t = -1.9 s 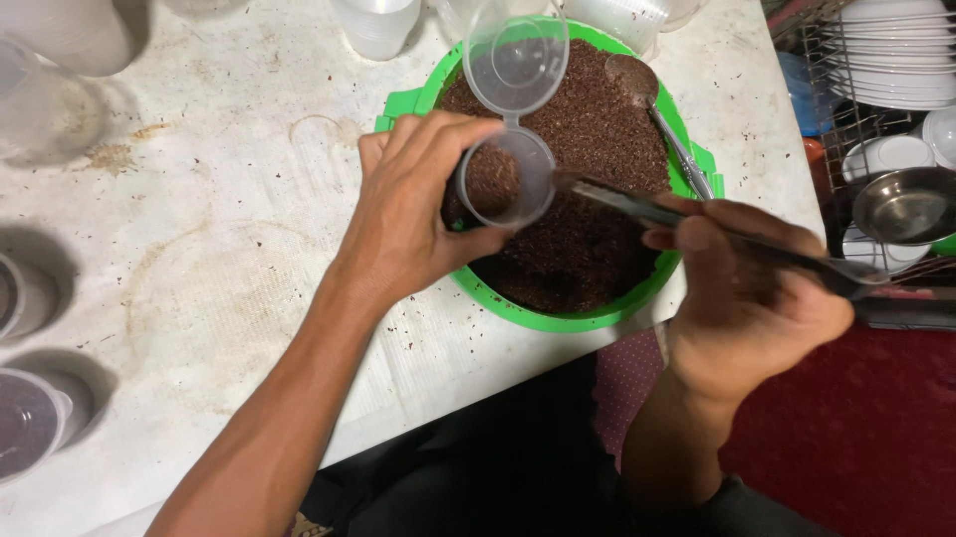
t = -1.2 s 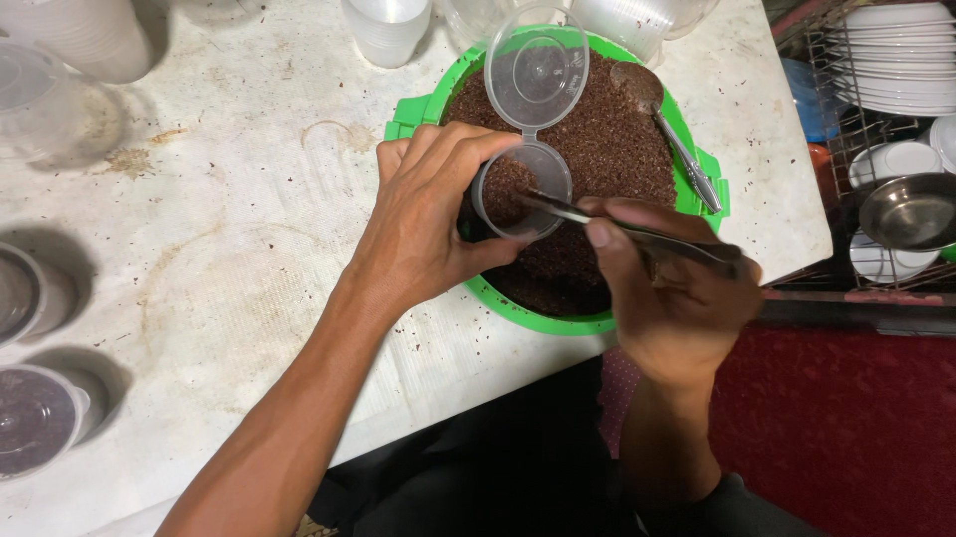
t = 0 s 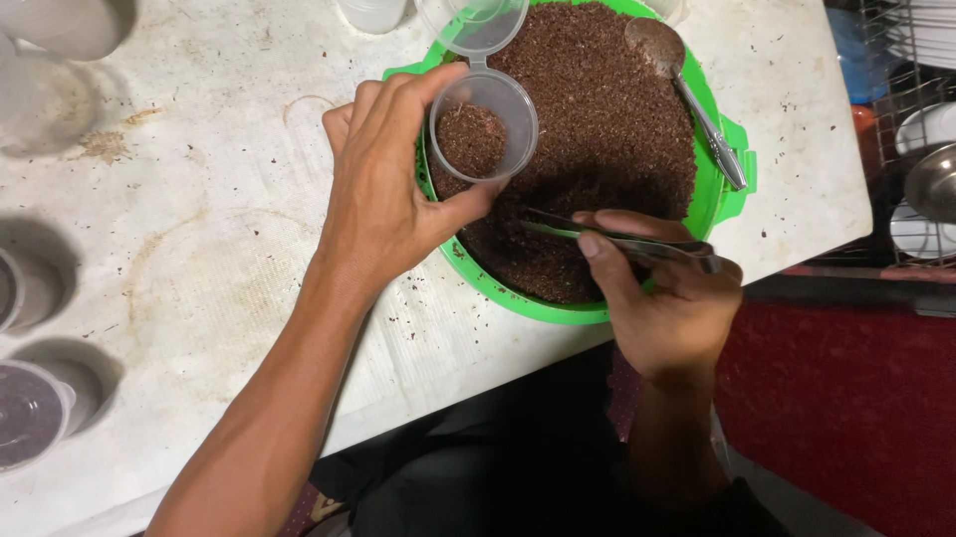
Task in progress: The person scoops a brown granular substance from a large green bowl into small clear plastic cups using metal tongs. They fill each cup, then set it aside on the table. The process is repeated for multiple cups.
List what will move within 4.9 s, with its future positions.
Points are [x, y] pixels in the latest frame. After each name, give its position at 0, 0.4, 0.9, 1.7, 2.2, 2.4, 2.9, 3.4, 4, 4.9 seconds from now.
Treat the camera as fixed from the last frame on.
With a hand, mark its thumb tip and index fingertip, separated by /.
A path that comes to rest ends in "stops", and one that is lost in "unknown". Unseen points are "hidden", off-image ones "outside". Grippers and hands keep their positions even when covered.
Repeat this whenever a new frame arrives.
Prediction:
small clear plastic cup with hinged lid: [482, 127] [491, 133] [509, 151] [481, 140] [433, 162] [434, 165] [436, 161] [459, 172] [470, 171] [485, 166]
metal tongs: [620, 242] [603, 236] [740, 228] [670, 192] [642, 205] [617, 201] [571, 194] [573, 197] [591, 209] [664, 212]
left hand: [504, 182]/[467, 73] [511, 187]/[479, 82] [527, 210]/[501, 98] [493, 207]/[483, 92] [458, 233]/[410, 128] [458, 238]/[409, 127] [456, 234]/[426, 129] [471, 243]/[456, 139] [484, 239]/[464, 142] [489, 236]/[486, 129]
right hand: [590, 234]/[598, 226] [576, 227]/[577, 221] [710, 203]/[730, 192] [630, 181]/[658, 149] [608, 197]/[636, 173] [582, 195]/[603, 182] [548, 184]/[558, 169] [543, 190]/[556, 169] [560, 198]/[563, 189] [643, 194]/[662, 188]

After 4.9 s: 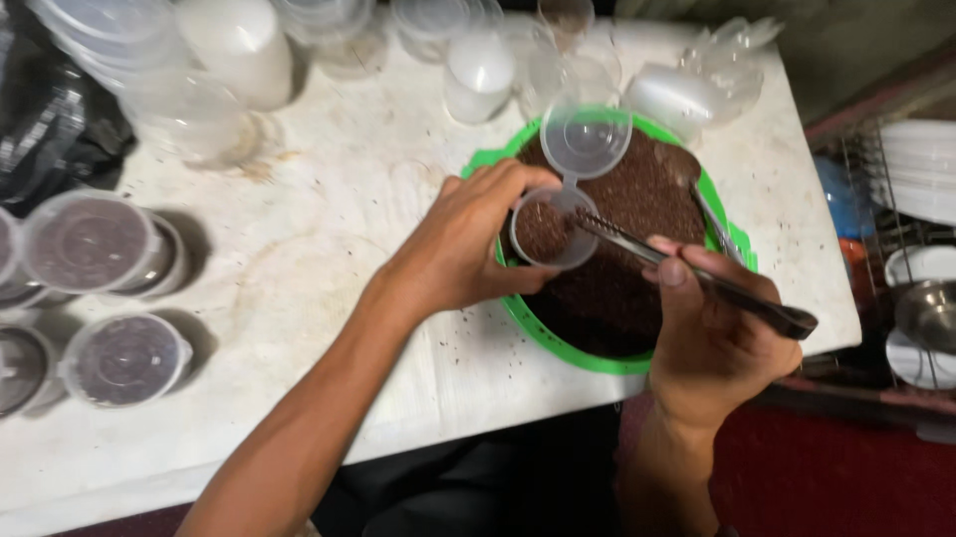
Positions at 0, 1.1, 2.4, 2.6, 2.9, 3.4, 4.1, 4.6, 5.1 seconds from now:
small clear plastic cup with hinged lid: [553, 227] [565, 241] [566, 248] stops
metal tongs: [692, 273] [657, 264] [651, 262] [665, 263] [651, 268] [643, 264] [659, 280] [659, 265] [670, 271]
left hand: [546, 281]/[558, 200] [565, 287]/[568, 219] [562, 293]/[572, 224] [559, 291]/[570, 210] [559, 289]/[571, 214] [556, 299]/[581, 221] [566, 291]/[575, 215] [564, 297]/[578, 223] [567, 299]/[580, 219]
right hand: [676, 258]/[691, 255] [627, 251]/[641, 240] [620, 251]/[622, 246] [632, 251]/[641, 243] [619, 259]/[622, 246] [608, 257]/[611, 245] [625, 266]/[631, 261] [619, 249]/[629, 245] [633, 256]/[646, 248]

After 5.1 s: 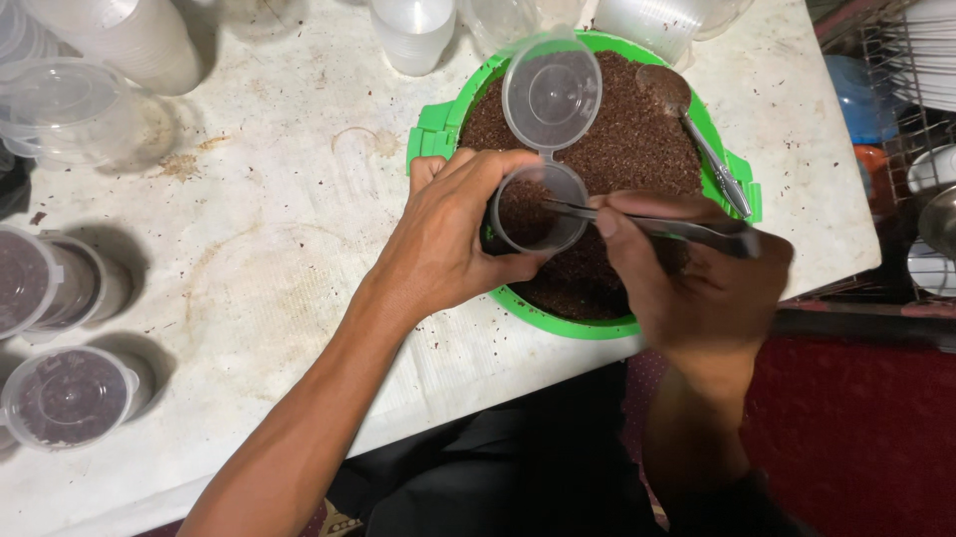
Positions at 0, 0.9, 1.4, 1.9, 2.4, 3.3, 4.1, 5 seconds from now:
metal tongs: [647, 225] [630, 236] [637, 215] [674, 232] [628, 227] [650, 229] [645, 239] [659, 231]
right hand: [604, 212]/[618, 200] [600, 234]/[596, 222] [600, 208]/[604, 191] [626, 221]/[638, 221] [590, 233]/[601, 198] [606, 232]/[613, 203] [607, 238]/[610, 220] [615, 227]/[623, 208]

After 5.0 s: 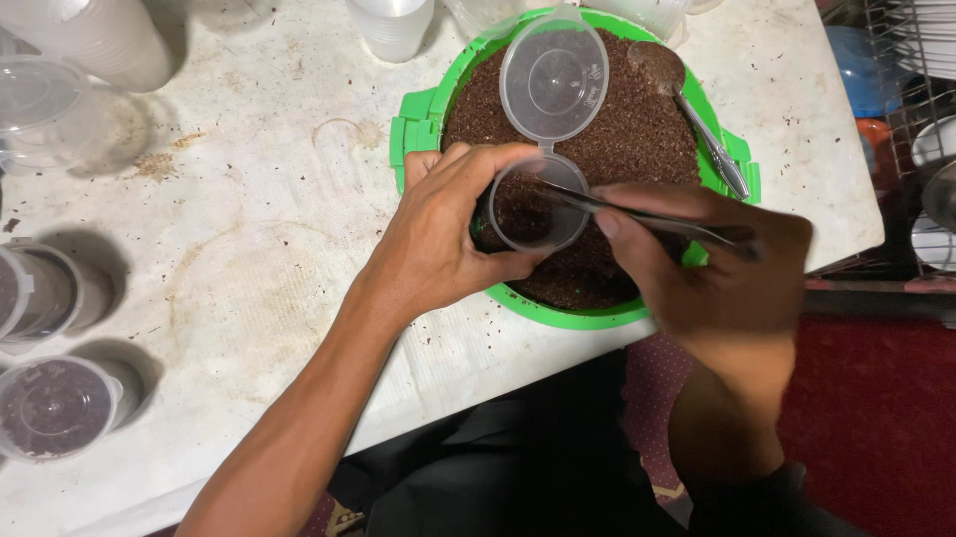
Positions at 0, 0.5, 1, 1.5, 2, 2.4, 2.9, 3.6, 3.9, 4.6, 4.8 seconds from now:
small clear plastic cup with hinged lid: [539, 201] [534, 195] [539, 199] [518, 211] [506, 243] [392, 287] [332, 331] [324, 335] [331, 328] [323, 323] [315, 320]
metal tongs: [650, 218] [632, 245] [671, 232] [705, 284] [602, 313] [508, 305] stops
left hand: [541, 258]/[543, 163] [535, 253]/[539, 156] [545, 258]/[545, 160] [540, 265]/[508, 161] [526, 295]/[497, 204] [426, 330]/[367, 251] [339, 382]/[295, 310] [333, 381]/[279, 319] [342, 366]/[294, 313] [384, 365]/[259, 295] [365, 341]/[248, 286]
right hand: [603, 215]/[611, 195] [590, 244]/[598, 221] [633, 230]/[650, 210] [692, 284]/[739, 279] [596, 336]/[636, 307] [460, 352]/[482, 309] [323, 399]/[346, 297] [321, 382]/[334, 284] [326, 374]/[338, 273] [368, 366]/[359, 266] [395, 346]/[353, 275]

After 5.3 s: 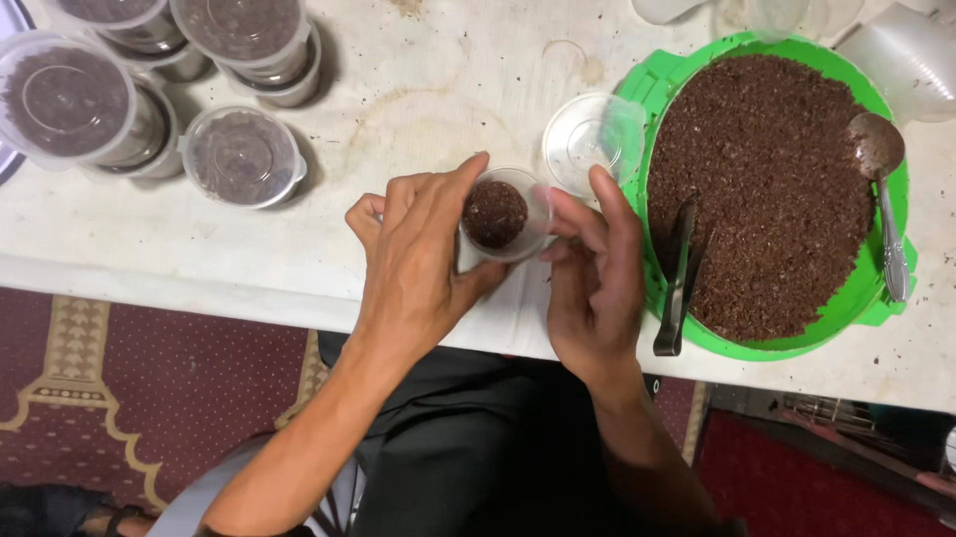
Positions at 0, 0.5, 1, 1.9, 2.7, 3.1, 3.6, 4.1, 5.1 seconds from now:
small clear plastic cup with hinged lid: [505, 215] [514, 220] [503, 207] [508, 214] [493, 230] [448, 180] [458, 179] [471, 185] [503, 215]
left hand: [506, 261]/[482, 161] [527, 266]/[495, 156] [500, 248]/[481, 135] [462, 246]/[447, 140] [471, 281]/[474, 157] [473, 227]/[420, 100] [481, 228]/[434, 100] [489, 240]/[452, 109] [524, 256]/[478, 136]
right hand: [566, 247]/[598, 181] [563, 227]/[592, 176] [557, 209]/[571, 165] [485, 250]/[513, 197] [496, 277]/[489, 211] [476, 336]/[483, 273] [533, 268]/[550, 217] [606, 247]/[610, 198] [566, 254]/[583, 205]

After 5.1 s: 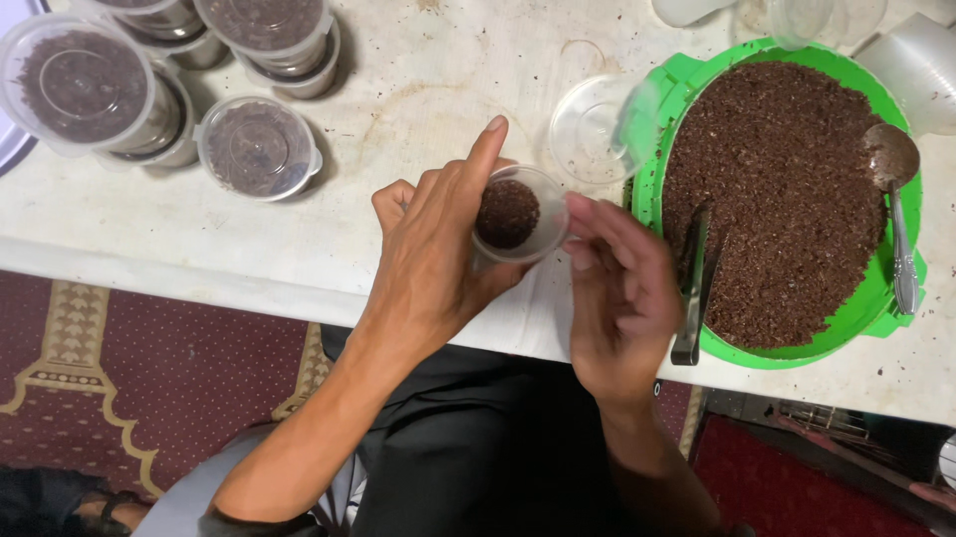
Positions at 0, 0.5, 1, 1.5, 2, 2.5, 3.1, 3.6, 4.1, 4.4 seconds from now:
small clear plastic cup with hinged lid: [518, 213] [510, 219] [688, 192] [805, 145] [766, 110] [770, 122] [745, 134] [744, 133] [750, 150] [759, 157]
metal tongs: [696, 283] [696, 283] [696, 283] [696, 283] [763, 270] [828, 260] [870, 285] [809, 259] [934, 309] [847, 269]
left hand: [536, 255]/[497, 132] [510, 253]/[491, 145] [677, 246]/[726, 94] [771, 206]/[869, 35] [748, 187]/[799, 3] [766, 195]/[794, 51] [727, 191]/[772, 75] [728, 188]/[769, 72] [726, 206]/[783, 89] [739, 208]/[799, 98]
right hand: [582, 255]/[601, 205] [551, 266]/[565, 217] [786, 344]/[784, 327] [731, 338]/[723, 316] [778, 293]/[790, 266] [841, 256]/[864, 228] [896, 271]/[929, 262] [830, 241]/[852, 233] outside [880, 244]/[903, 234]

